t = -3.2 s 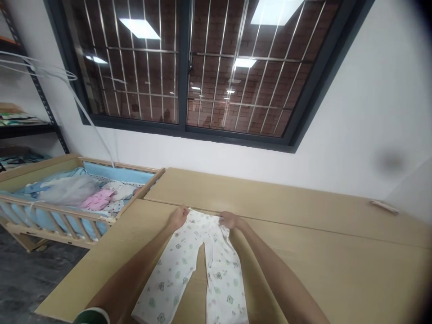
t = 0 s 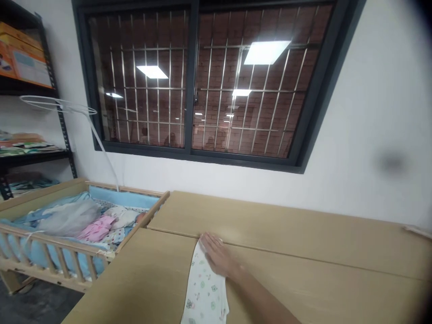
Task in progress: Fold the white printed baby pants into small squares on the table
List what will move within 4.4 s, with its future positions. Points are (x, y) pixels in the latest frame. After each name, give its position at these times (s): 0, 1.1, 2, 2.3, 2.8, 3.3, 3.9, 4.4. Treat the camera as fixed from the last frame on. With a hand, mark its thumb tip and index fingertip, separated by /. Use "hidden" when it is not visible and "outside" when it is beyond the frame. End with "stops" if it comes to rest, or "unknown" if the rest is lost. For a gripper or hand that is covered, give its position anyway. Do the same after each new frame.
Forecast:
white printed baby pants: (206, 293) (210, 306) (207, 295) (206, 288) (204, 286) (206, 288) (206, 280) (205, 267)
right hand: (206, 256)/(201, 239) outside outside/(175, 307) (194, 284)/(189, 264) (208, 292)/(205, 275) outside/(214, 319) (222, 264)/(219, 265) (217, 276)/(211, 262)

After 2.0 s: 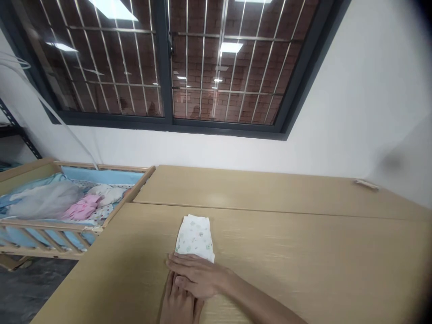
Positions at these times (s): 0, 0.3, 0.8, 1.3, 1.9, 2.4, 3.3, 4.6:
white printed baby pants: (194, 248) (194, 243) (192, 242) (193, 243) (193, 237) (192, 228) (195, 232) (195, 226)
left hand: (198, 291)/(196, 272) (196, 281)/(194, 264) (178, 270)/(184, 262) (175, 265)/(180, 266) (183, 228)/(181, 231) (197, 239)/(199, 227) (194, 247)/(192, 229) (209, 269)/(208, 259)
right hand: (176, 280)/(165, 261) (183, 241)/(178, 227) (195, 246)/(192, 234) (208, 268)/(201, 263) (208, 223)/(205, 224) (203, 233)/(197, 223) (202, 244)/(201, 221) (183, 248)/(172, 235)

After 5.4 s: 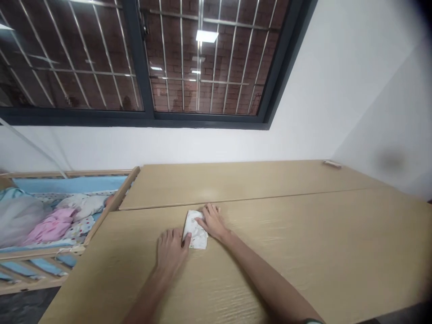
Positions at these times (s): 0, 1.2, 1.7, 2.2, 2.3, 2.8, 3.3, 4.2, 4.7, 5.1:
white printed baby pants: (196, 230) hidden hidden (185, 281) (192, 271) (192, 253) (198, 257) (198, 260) (181, 260) (174, 270)

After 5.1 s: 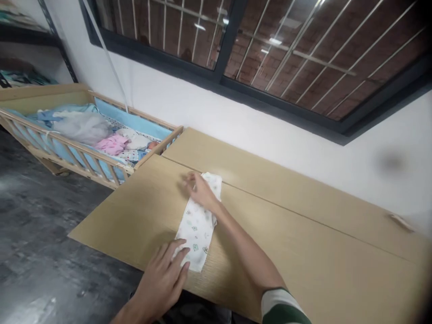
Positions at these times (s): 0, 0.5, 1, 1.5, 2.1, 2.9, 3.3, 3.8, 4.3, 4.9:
white printed baby pants: (198, 225) (198, 223) (205, 224) (209, 228) (220, 240) (218, 216) (214, 214) (214, 219) (221, 220) (222, 205)
left hand: (184, 264)/(191, 251) (191, 282)/(198, 259) (193, 272)/(205, 259) (189, 294)/(202, 276) (198, 280)/(203, 270) (217, 231)/(217, 216) (214, 258)/(212, 238) (201, 239)/(206, 234) (204, 224)/(203, 223) (211, 198)/(212, 195)
right hand: (185, 184)/(187, 176) (188, 222)/(183, 206) (206, 185)/(204, 175) (210, 318)/(204, 278) (237, 288)/(228, 281) (223, 209)/(219, 197) (200, 228)/(194, 213) (214, 205)/(213, 193) (231, 246)/(224, 233) (236, 208)/(236, 206)

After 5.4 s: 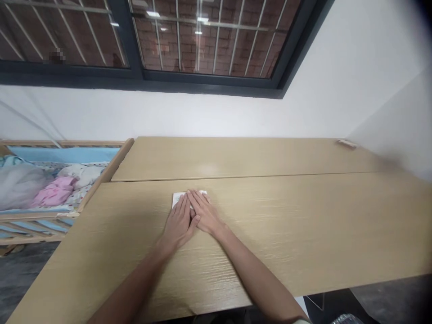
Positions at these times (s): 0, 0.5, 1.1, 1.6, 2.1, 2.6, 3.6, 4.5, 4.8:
white printed baby pants: (188, 200) (188, 203) (189, 203) (188, 203) (188, 204) (187, 204) (196, 209) (186, 202) (187, 203)
left hand: (197, 217)/(190, 196) (190, 214)/(183, 196) (189, 215)/(181, 196) (188, 217)/(183, 199) (186, 220)/(183, 201) (186, 219)/(183, 200) (181, 210)/(185, 207) (199, 232)/(203, 221) (202, 241)/(206, 234)
right hand: (191, 209)/(187, 193) (194, 209)/(196, 189) (198, 213)/(198, 191) (199, 213)/(195, 194) (199, 214)/(196, 195) (199, 213)/(196, 195) (200, 204)/(202, 195) (197, 205)/(197, 191) (188, 219)/(179, 214)

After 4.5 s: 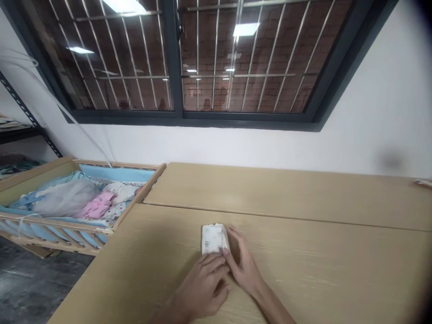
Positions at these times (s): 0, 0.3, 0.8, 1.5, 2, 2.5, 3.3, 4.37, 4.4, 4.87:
white printed baby pants: (214, 240) (214, 242) (215, 241) (215, 243) (215, 243) (215, 242) (215, 239) (213, 252) (213, 252) hidden
left hand: (229, 286)/(233, 272) (231, 301)/(236, 291) (228, 293)/(233, 285) (225, 289)/(230, 288) (227, 290)/(235, 283) (228, 292)/(236, 281) (215, 265)/(221, 263) (195, 239)/(196, 238) (194, 239)/(195, 238) unknown
right hand: (226, 248)/(227, 229) (216, 265)/(206, 255) (216, 262)/(205, 256) (217, 258)/(207, 256) (216, 257)/(206, 255) (216, 258)/(206, 255) (218, 256)/(207, 250) (220, 253)/(222, 235) (220, 253)/(222, 236) unknown

